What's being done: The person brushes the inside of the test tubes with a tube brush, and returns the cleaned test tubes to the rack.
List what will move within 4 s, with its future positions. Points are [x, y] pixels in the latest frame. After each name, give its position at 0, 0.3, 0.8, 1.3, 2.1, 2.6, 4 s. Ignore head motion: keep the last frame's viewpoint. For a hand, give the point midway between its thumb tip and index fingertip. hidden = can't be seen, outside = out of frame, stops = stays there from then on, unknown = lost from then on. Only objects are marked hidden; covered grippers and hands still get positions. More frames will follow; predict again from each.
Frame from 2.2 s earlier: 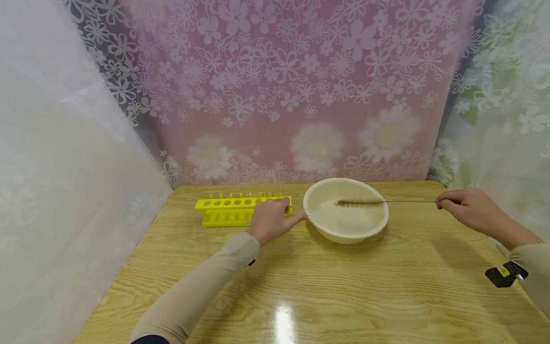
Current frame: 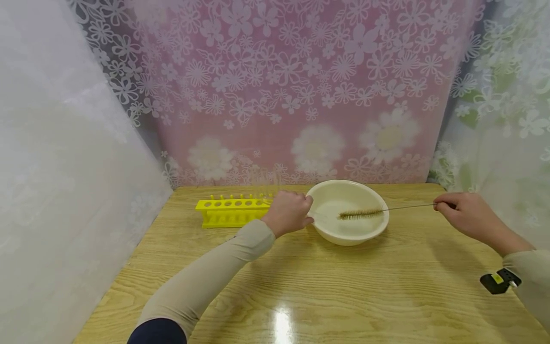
wire tube brush with tan bristles: [394, 209] [393, 210] [390, 210] [385, 209] [380, 211] [380, 209] [372, 208]
clear glass test tube: [296, 209] [295, 209] [286, 194] [246, 181] [201, 173] [193, 178] [200, 196]
left hand: [315, 213] [315, 211] [301, 193] [257, 177] [214, 169] [209, 174] [213, 193]
right hand: [438, 203] [436, 203] [432, 203] [427, 203] [420, 204] [421, 201] [408, 201]

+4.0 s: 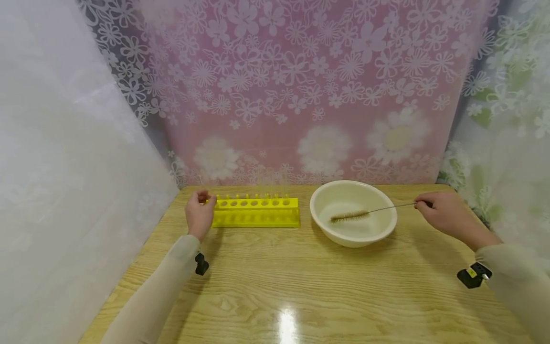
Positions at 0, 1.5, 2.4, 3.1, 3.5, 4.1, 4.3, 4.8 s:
wire tube brush with tan bristles: [380, 209] [375, 216] [378, 211] [379, 210] [380, 209] [383, 205] [386, 204] [389, 202]
clear glass test tube: [253, 194] [253, 194] [256, 192] [250, 175] [254, 171] [288, 203] [292, 207] [295, 215]
left hand: [218, 193] [264, 192] [272, 188] [264, 170] [267, 167] [303, 200] [308, 206] [308, 216]
right hand: [417, 203] [413, 211] [420, 207] [422, 206] [422, 205] [425, 202] [429, 201] [432, 199]

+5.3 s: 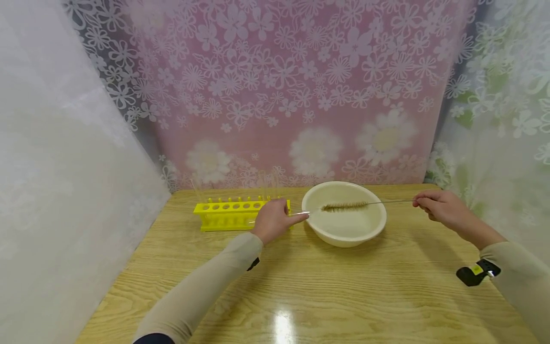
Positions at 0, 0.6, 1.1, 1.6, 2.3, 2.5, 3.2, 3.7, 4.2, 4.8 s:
wire tube brush with tan bristles: [377, 203] [377, 205] [363, 210] [344, 212] [319, 218] [318, 220] [319, 220] [320, 221] [317, 224] [317, 218]
clear glass test tube: [285, 216] [290, 217] [298, 219] stops
left hand: [303, 218] [308, 218] [316, 220] [318, 221] [327, 222] stops
right hand: [418, 198] [417, 200] [401, 204] [381, 206] [356, 215] [354, 217] [357, 217] [363, 218] [357, 230] [356, 217]

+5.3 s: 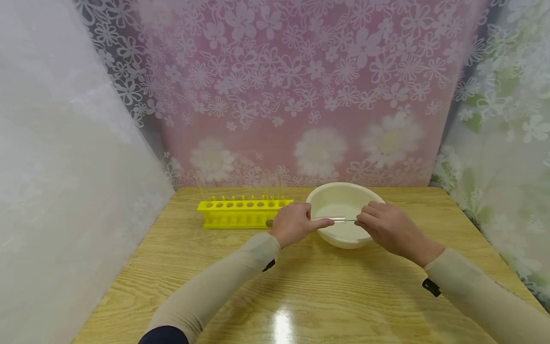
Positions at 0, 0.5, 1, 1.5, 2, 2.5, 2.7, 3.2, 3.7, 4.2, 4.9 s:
right hand: [362, 224] [365, 223] [360, 224] [361, 226] [356, 222] [359, 226] [361, 227] [357, 225] [359, 227] [357, 234] [367, 234]

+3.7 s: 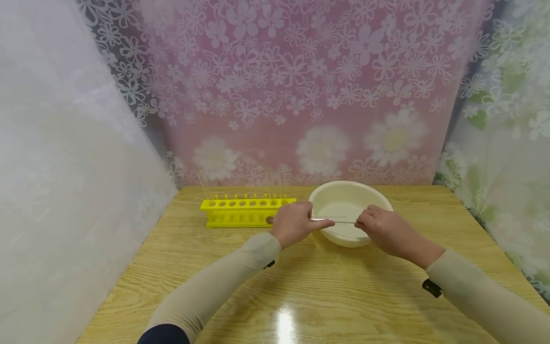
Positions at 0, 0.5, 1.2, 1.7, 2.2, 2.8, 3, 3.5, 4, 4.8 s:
wire tube brush with tan bristles: [321, 221] [322, 224] [330, 226] [344, 227] [372, 222] [354, 223] [338, 223] [320, 221] [356, 218] [350, 219]
clear glass test tube: [303, 220] [305, 222] [310, 224] [306, 224] [297, 222] [300, 223] [302, 222] [302, 221] [291, 221] [296, 221]
left hand: [326, 224] [327, 226] [331, 230] [327, 228] [314, 225] [321, 226] [325, 226] [324, 225] [306, 225] [315, 224]
right hand: [362, 225] [359, 233] [369, 233] [384, 232] [416, 224] [396, 222] [377, 222] [357, 223] [399, 217] [392, 215]

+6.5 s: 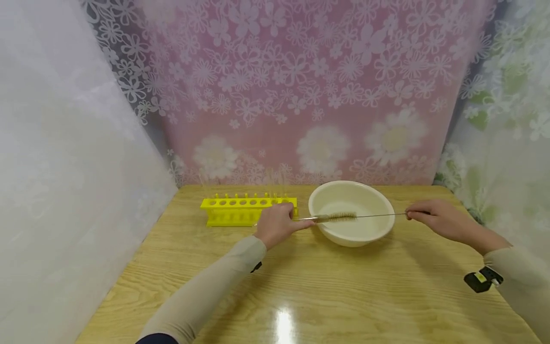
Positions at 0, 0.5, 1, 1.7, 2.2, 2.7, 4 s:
wire tube brush with tan bristles: [367, 216] [354, 219] [319, 222] [333, 223] [363, 221] [383, 216] [397, 212]
clear glass test tube: [291, 222] [296, 222] [302, 222] [301, 223] [291, 222] [288, 222] [297, 209]
left hand: [309, 224] [315, 225] [326, 225] [319, 227] [310, 226] [305, 224] [318, 214]
right hand: [408, 213] [396, 215] [356, 223] [378, 224] [409, 219] [431, 212] [441, 206]

